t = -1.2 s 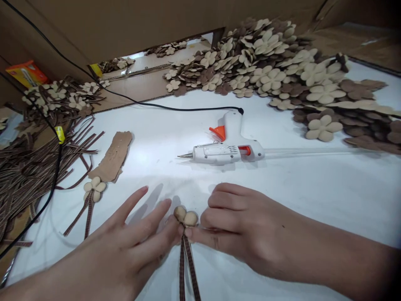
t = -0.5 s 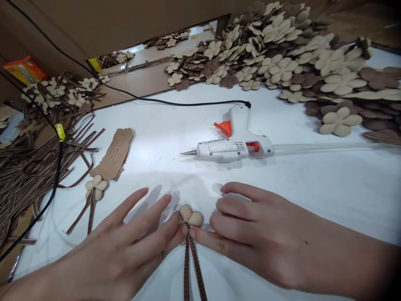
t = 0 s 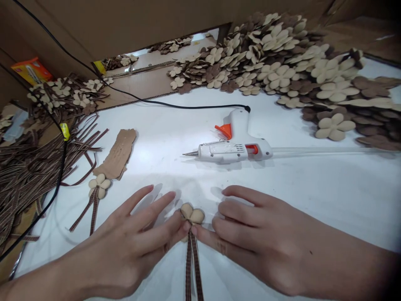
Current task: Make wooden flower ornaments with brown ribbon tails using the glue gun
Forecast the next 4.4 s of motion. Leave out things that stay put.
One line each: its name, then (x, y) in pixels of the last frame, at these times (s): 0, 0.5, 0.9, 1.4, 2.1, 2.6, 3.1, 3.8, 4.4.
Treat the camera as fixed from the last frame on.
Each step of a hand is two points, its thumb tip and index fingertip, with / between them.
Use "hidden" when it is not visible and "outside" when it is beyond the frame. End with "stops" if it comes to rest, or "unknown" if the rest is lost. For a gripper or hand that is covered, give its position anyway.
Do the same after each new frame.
beige flower with brown ribbon tails: (190, 222) (192, 223) (192, 224) (190, 226) (193, 226) (190, 222) (191, 221) (190, 224) (187, 232)
left hand: (164, 239)/(188, 226) (167, 238)/(188, 226) (168, 238)/(188, 226) (152, 232)/(187, 224) (164, 243)/(190, 236) (165, 249)/(196, 243) (165, 250)/(194, 239) (169, 262)/(208, 252) (166, 271)/(227, 291)
right hand: (221, 238)/(197, 231) (221, 241)/(197, 231) (217, 244)/(198, 232) (215, 246)/(198, 234) (226, 252)/(201, 245) (220, 244)/(203, 243) (218, 239)/(200, 243) (216, 241)/(231, 255) (228, 232)/(194, 234)

